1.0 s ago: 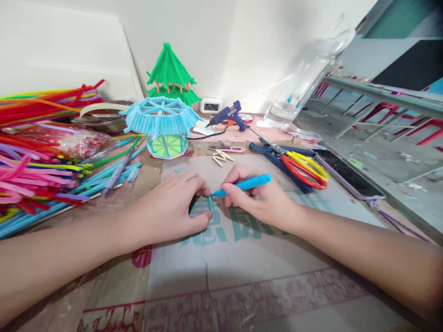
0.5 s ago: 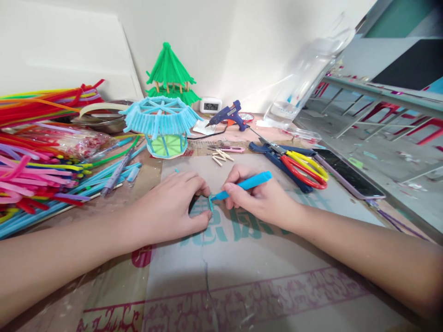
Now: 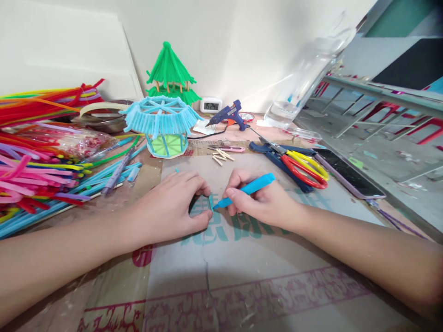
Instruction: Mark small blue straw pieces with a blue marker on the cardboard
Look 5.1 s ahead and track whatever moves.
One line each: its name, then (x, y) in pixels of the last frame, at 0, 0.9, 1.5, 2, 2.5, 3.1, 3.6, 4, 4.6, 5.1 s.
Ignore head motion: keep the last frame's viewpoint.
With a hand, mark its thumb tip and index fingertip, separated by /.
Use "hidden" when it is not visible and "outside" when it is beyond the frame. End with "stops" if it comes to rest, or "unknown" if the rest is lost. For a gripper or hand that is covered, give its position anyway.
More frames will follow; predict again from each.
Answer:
right hand: (223, 194)/(231, 199) (224, 193)/(232, 199) (223, 196)/(231, 202) (223, 197)/(231, 203) (222, 189)/(231, 194) (222, 194)/(231, 200) (223, 190)/(231, 196) (221, 184)/(228, 190) stops

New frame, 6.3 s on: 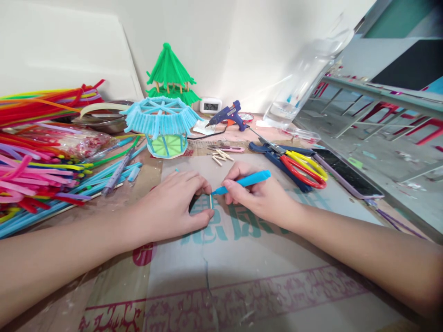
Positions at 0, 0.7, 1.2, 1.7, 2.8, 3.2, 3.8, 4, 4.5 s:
left hand: (211, 211)/(208, 198) (210, 210)/(210, 196) (206, 206)/(208, 196) (212, 208)/(208, 197) (212, 207)/(207, 198) (213, 205)/(209, 195) (210, 204)/(209, 192) (208, 204)/(207, 192) (207, 197)/(202, 198)

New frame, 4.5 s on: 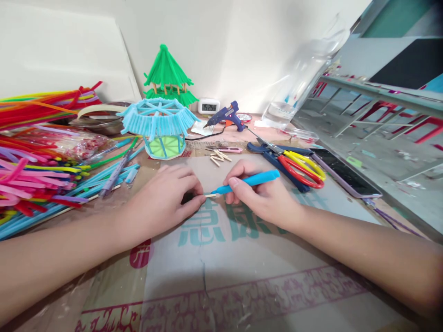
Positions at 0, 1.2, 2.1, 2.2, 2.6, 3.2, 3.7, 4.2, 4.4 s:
blue marker: (245, 183) (245, 173) (249, 174) (255, 177) (245, 189) stops
small blue-tinted stick piece: (210, 196) (205, 205) (211, 207) stops
left hand: (204, 198)/(199, 199) (198, 206)/(221, 206) (212, 217)/(217, 201) (212, 217)/(217, 202) (213, 215)/(216, 199) (211, 214)/(216, 198) (212, 213)/(214, 197) stops
right hand: (225, 181)/(230, 187) (229, 170)/(224, 174) (233, 171)/(228, 176) (238, 172)/(233, 178) (226, 189)/(230, 197) (222, 192)/(224, 199) stops

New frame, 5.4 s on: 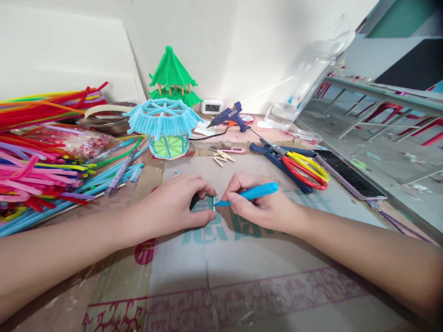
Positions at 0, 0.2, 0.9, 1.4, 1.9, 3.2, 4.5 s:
left hand: (214, 214)/(213, 197) (214, 213)/(214, 196) (212, 213)/(214, 197) (211, 213)/(214, 199) (217, 199)/(213, 202) stops

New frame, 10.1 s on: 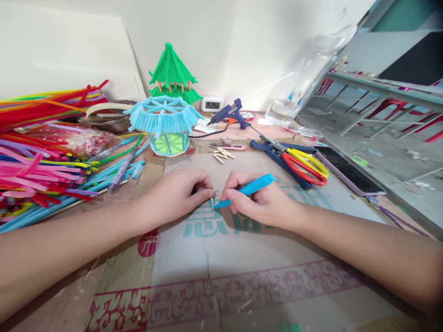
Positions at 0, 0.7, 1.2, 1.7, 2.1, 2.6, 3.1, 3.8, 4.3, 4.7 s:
blue marker: (244, 193) (244, 190) (245, 191) (246, 189) (244, 188) (241, 180) (242, 181) (240, 181) (250, 178) (245, 169)
small blue-tinted stick piece: (212, 203) (213, 202) (213, 203) (214, 203) (213, 198) (214, 199) (213, 197) (212, 198) (212, 197) (215, 186)
left hand: (215, 192)/(209, 196) (215, 193)/(210, 197) (216, 192)/(210, 196) (215, 193)/(210, 196) (219, 213)/(212, 191) (218, 208)/(211, 192) (217, 208)/(209, 193) (215, 207)/(207, 195) (215, 207)/(209, 192) (215, 198)/(218, 182)
right hand: (224, 194)/(228, 204) (225, 193)/(228, 201) (226, 194)/(229, 202) (227, 190)/(231, 198) (225, 189)/(230, 198) (224, 178)/(228, 188) (224, 179)/(227, 188) (223, 182)/(227, 190) (231, 175)/(234, 184) (223, 179)/(226, 174)

